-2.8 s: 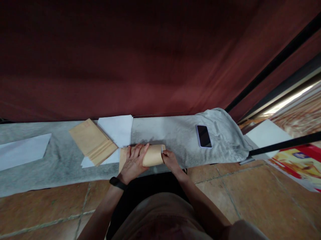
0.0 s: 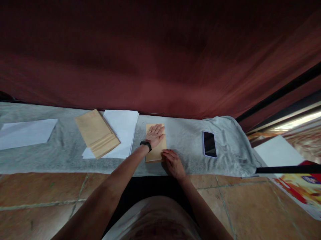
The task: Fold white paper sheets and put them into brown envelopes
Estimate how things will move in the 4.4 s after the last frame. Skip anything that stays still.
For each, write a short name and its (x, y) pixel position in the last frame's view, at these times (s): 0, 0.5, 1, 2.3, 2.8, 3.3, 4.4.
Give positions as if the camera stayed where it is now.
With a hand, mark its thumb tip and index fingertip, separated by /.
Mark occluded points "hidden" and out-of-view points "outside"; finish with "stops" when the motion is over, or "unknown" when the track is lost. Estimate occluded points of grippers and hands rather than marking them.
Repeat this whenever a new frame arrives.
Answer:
brown envelope: (156, 143) (156, 141) (156, 142) (156, 142) (163, 138) (157, 141) (155, 141)
left hand: (163, 136)/(165, 129) (154, 164)/(159, 157) (148, 162)/(154, 152) (152, 153)/(148, 147) (159, 151)/(158, 144) (148, 155)/(151, 145) (163, 169)/(167, 160)
right hand: (167, 159)/(161, 154) (165, 158)/(162, 156) (157, 169)/(158, 156) (155, 163)/(163, 152) (166, 151)/(155, 153) (158, 159)/(152, 166) (159, 142)/(157, 134)

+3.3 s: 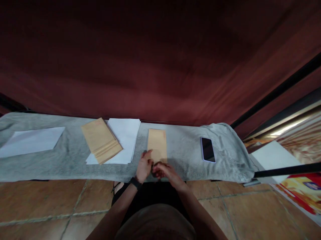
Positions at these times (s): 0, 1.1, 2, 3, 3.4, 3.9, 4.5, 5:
brown envelope: (157, 146) (156, 147) (156, 146) (157, 146) (157, 144) (184, 141) (190, 144) (190, 144)
left hand: (149, 160)/(152, 150) (164, 174)/(168, 164) (161, 169)/(164, 158) (154, 162)/(154, 151) (154, 162)/(153, 150) (155, 162)/(152, 150) (153, 163)/(153, 152) (134, 156)/(128, 150)
right hand: (159, 163)/(153, 170) (160, 147)/(158, 140) (163, 177)/(161, 165) (168, 160)/(166, 160) (162, 160)/(161, 162) (192, 152)/(192, 156) (198, 159)/(201, 157) (173, 161)/(172, 154)

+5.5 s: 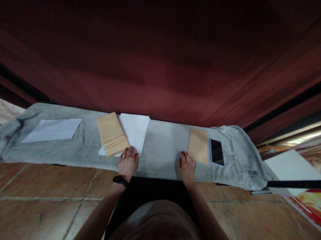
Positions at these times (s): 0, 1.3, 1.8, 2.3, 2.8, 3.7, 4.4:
white paper sheet: (132, 135) (154, 149) (165, 145) stops
left hand: (137, 154)/(135, 148) (167, 170)/(170, 161) (158, 169)/(166, 161) (166, 170)/(166, 162) (162, 154)/(163, 144) (163, 135)/(163, 128) (160, 151)/(158, 142)
right hand: (180, 160)/(180, 153) (168, 150)/(167, 150) (178, 151)/(176, 149) (181, 153)/(181, 145) (164, 153)/(166, 145) (168, 135)/(170, 129) (167, 152)/(168, 144)

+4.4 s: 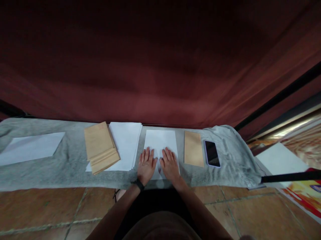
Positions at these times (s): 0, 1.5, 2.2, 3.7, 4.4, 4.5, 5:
left hand: (155, 159)/(153, 150) (142, 172)/(143, 169) (144, 161)/(143, 151) (152, 154)/(147, 145) (156, 152)/(152, 143) stops
right hand: (162, 160)/(163, 151) (181, 168)/(178, 168) (177, 159)/(178, 150) (167, 152)/(172, 144) (168, 153)/(173, 145) (164, 152)/(168, 145) (164, 154)/(167, 146)

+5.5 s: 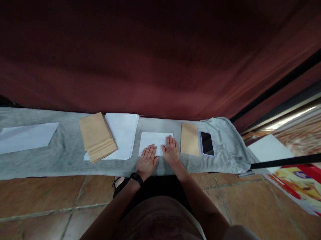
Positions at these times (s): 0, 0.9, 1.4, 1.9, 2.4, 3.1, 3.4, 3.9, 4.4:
white paper sheet: (156, 143) (157, 144) (158, 143) (157, 144) (157, 143) (158, 144) (157, 144) (162, 133) (159, 147)
left hand: (156, 157)/(156, 147) (155, 153)/(153, 144) (156, 142)/(155, 134) (151, 148)/(149, 139) (155, 154)/(156, 144) (145, 149)/(142, 142) (147, 148)/(144, 143) (147, 142)/(146, 138) (145, 149)/(142, 136)
right hand: (163, 146)/(167, 138) (161, 140)/(165, 133) (164, 141)/(168, 134) (163, 141)/(168, 134) (157, 152)/(158, 144) (165, 154)/(169, 145) (164, 155)/(168, 146) (169, 138)/(162, 135) (179, 153)/(178, 147)

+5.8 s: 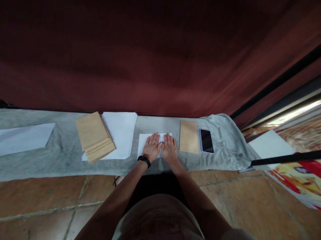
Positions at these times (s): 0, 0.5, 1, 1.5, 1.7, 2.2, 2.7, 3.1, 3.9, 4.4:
left hand: (160, 144)/(159, 136) (153, 145)/(153, 136) (154, 145)/(153, 136) (157, 155)/(159, 146) (157, 159)/(160, 150) (158, 167)/(161, 157) (157, 169)/(160, 159) (157, 166)/(159, 155) (151, 146)/(146, 138) (148, 151)/(144, 142)
right hand: (163, 144)/(165, 136) (158, 143)/(159, 136) (160, 144)/(163, 136) (161, 147)/(166, 138) (162, 146)/(166, 138) (163, 156)/(161, 148) (158, 156)/(156, 149) (158, 144)/(158, 136) (163, 148)/(167, 139) (167, 154)/(169, 145)

